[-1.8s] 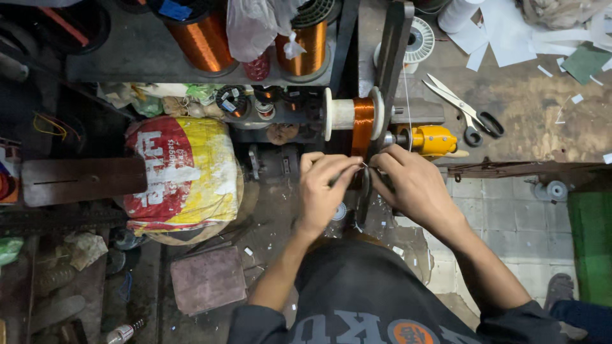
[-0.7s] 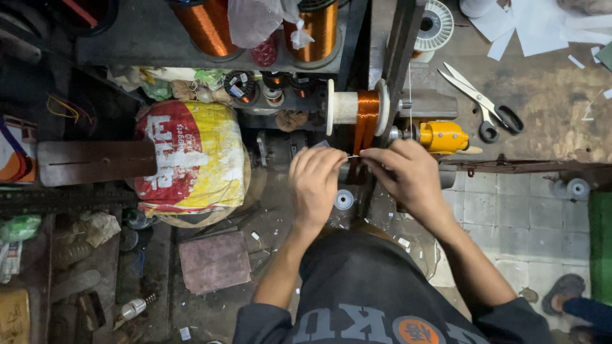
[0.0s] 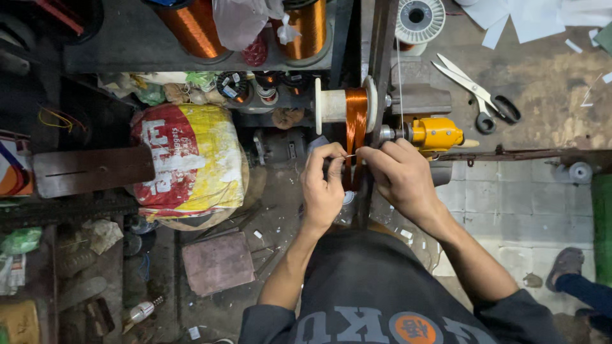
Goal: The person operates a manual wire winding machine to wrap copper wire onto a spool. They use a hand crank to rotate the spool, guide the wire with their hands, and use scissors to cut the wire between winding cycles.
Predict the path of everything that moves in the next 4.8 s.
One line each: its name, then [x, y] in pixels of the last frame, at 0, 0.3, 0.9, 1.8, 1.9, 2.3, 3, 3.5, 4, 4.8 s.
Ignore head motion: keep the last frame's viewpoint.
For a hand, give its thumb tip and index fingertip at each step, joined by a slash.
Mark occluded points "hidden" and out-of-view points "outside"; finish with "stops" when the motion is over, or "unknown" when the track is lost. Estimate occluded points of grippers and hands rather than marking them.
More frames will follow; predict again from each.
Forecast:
black-handled scissors: [479, 93] [479, 93] [479, 93] [479, 93] [479, 93] [479, 93] [479, 93] [479, 93] [471, 97] [386, 246]
white tying thread: [350, 156] [354, 158] [356, 167] [358, 152] [358, 154] [359, 160] [351, 152] [365, 148] [355, 144] [355, 151]
left hand: [340, 156]/[338, 152] [341, 167]/[340, 158] [353, 171]/[348, 166] [350, 157]/[348, 149] [350, 156]/[348, 149] [350, 164]/[345, 154] [336, 151]/[327, 152] [352, 173]/[357, 154] [332, 158]/[325, 149] [330, 157]/[322, 157]
right hand: [372, 162]/[361, 150] [375, 169]/[368, 156] [366, 171]/[358, 157] [365, 154]/[367, 142] [365, 158]/[365, 146] [370, 161]/[367, 157] [373, 157]/[369, 154] [384, 162]/[381, 150] [479, 126]/[489, 112] [409, 279]/[374, 261]

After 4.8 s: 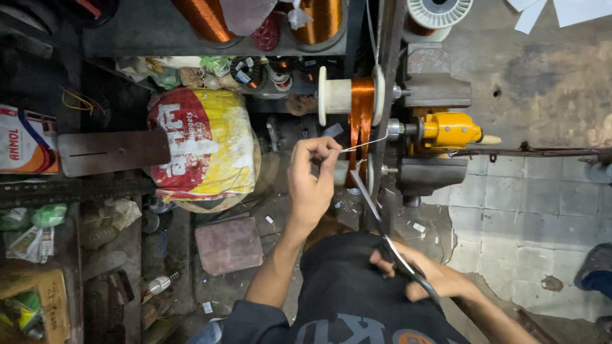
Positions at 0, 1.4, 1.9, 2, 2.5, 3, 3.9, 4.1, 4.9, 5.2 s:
black-handled scissors: [390, 245] [361, 204] [553, 218] [552, 198] [513, 107] stops
winding arm with two white bobbins and copper coil: [361, 129] [361, 129] [361, 129] [361, 129] [361, 129] [361, 129] [353, 135] [366, 133] [352, 166] [332, 172]
white tying thread: [361, 145] [358, 155] [475, 177] [497, 181] [454, 194] hidden hidden hidden hidden hidden
left hand: [335, 151]/[326, 151] [324, 162]/[317, 167] [496, 237]/[510, 218] [501, 243]/[519, 220] [448, 248]/[459, 233] [293, 199]/[291, 192] [348, 164]/[346, 158] [309, 171]/[315, 156] [379, 180]/[337, 168] [366, 172]/[333, 164]
right hand: [412, 279]/[379, 256] [356, 263]/[350, 236] [518, 248]/[523, 222] [529, 209]/[544, 190] [505, 175]/[501, 156] [533, 99]/[538, 94] [369, 207]/[372, 184] [375, 217]/[376, 191] [356, 171]/[341, 166] [348, 154]/[340, 159]

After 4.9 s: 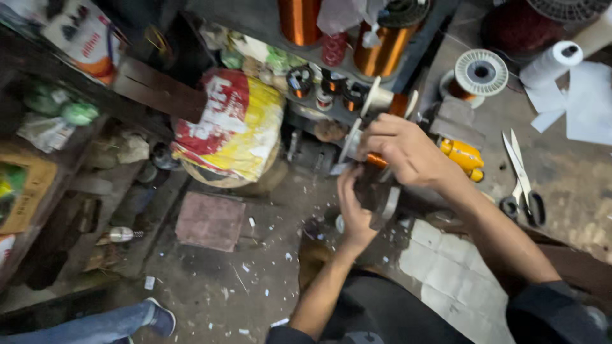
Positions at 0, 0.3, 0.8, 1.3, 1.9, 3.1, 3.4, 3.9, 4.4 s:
winding arm with two white bobbins and copper coil: [385, 132] [372, 130] [380, 126] [387, 117] [377, 127] [386, 120] [383, 133] [382, 128] [386, 107]
left hand: [385, 192]/[356, 165] [377, 179]/[355, 159] [371, 192]/[356, 173] [408, 151]/[371, 123] [401, 150]/[366, 129] [350, 154]/[343, 140] [342, 192]/[332, 171] [338, 195]/[344, 195] [346, 176]/[351, 184]
right hand: [381, 150]/[365, 155] [382, 131]/[366, 150] [376, 164]/[368, 170] [514, 65]/[464, 33] [400, 98]/[381, 112] [367, 206]/[380, 189] [369, 199]/[390, 181] [373, 193]/[370, 181] [430, 164]/[423, 154]

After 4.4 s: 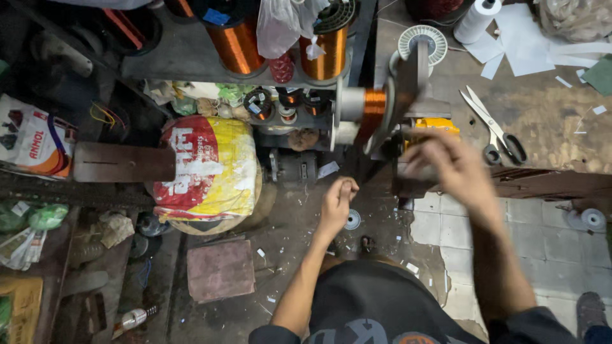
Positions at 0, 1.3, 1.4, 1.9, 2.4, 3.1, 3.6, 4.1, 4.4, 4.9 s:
winding arm with two white bobbins and copper coil: [373, 117] [367, 131] [368, 124] [374, 127] [364, 122] [375, 121] [369, 115] [368, 125] [372, 116] [373, 106]
yellow hand crank with wooden grip: hidden [465, 170] [470, 171] [483, 124] [461, 134] [485, 119] [461, 137] [488, 121] [467, 109] [477, 149]
left hand: [349, 184]/[355, 189] [346, 211]/[348, 211] [345, 210]/[348, 210] [343, 212]/[347, 216] [340, 218]/[346, 221] [339, 227]/[345, 230] stops
right hand: [428, 152]/[416, 142] [472, 175]/[480, 183] [482, 166]/[493, 186] [507, 96]/[506, 98] [455, 130]/[463, 125] [505, 96]/[508, 111] [464, 142]/[461, 142] [513, 106]/[510, 112] [465, 98]/[469, 99] [497, 149]/[499, 161]

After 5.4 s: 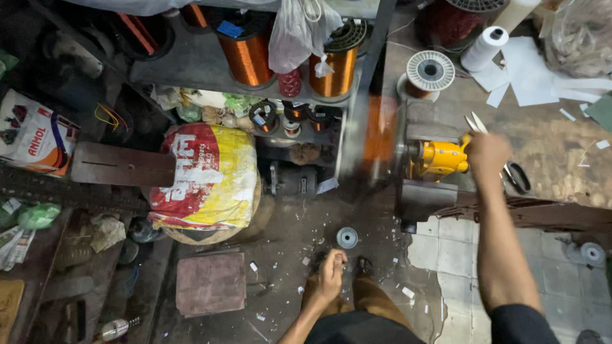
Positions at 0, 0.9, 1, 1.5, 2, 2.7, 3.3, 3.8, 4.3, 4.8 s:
winding arm with two white bobbins and copper coil: [380, 136] [373, 145] [372, 141] [369, 142] [367, 150] [366, 158] [368, 146] [364, 155] [370, 144] [366, 164]
yellow hand crank with wooden grip: [468, 146] [478, 143] [470, 150] [482, 188] [462, 151] [481, 159] [460, 185] [476, 142] [463, 185] [476, 150]
right hand: [467, 137]/[468, 133] [486, 128]/[486, 130] [471, 146]/[471, 142] [504, 181]/[511, 200] [459, 143]/[464, 140] [507, 142]/[506, 149] [465, 189]/[466, 194] [494, 123]/[489, 124] [469, 196]/[469, 195] [493, 137]/[488, 136]

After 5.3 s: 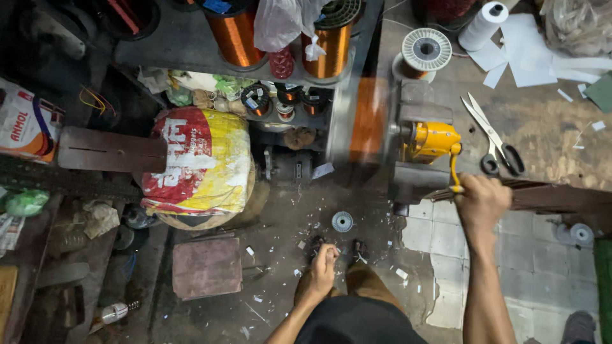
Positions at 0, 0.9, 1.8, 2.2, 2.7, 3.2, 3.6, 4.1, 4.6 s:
winding arm with two white bobbins and copper coil: [368, 122] [365, 124] [367, 116] [362, 129] [366, 116] [369, 135] [367, 133] [366, 124] [366, 139]
yellow hand crank with wooden grip: [455, 175] [452, 164] [454, 159] [481, 165] [460, 152] [488, 161] [461, 138] [475, 178] [469, 128]
right hand: [465, 184]/[461, 184] [457, 175]/[457, 176] [459, 167]/[457, 171] [510, 155]/[504, 164] [456, 150]/[463, 151] [518, 152]/[517, 165] [460, 132]/[463, 128] [499, 177]/[495, 190] [478, 119]/[477, 115]

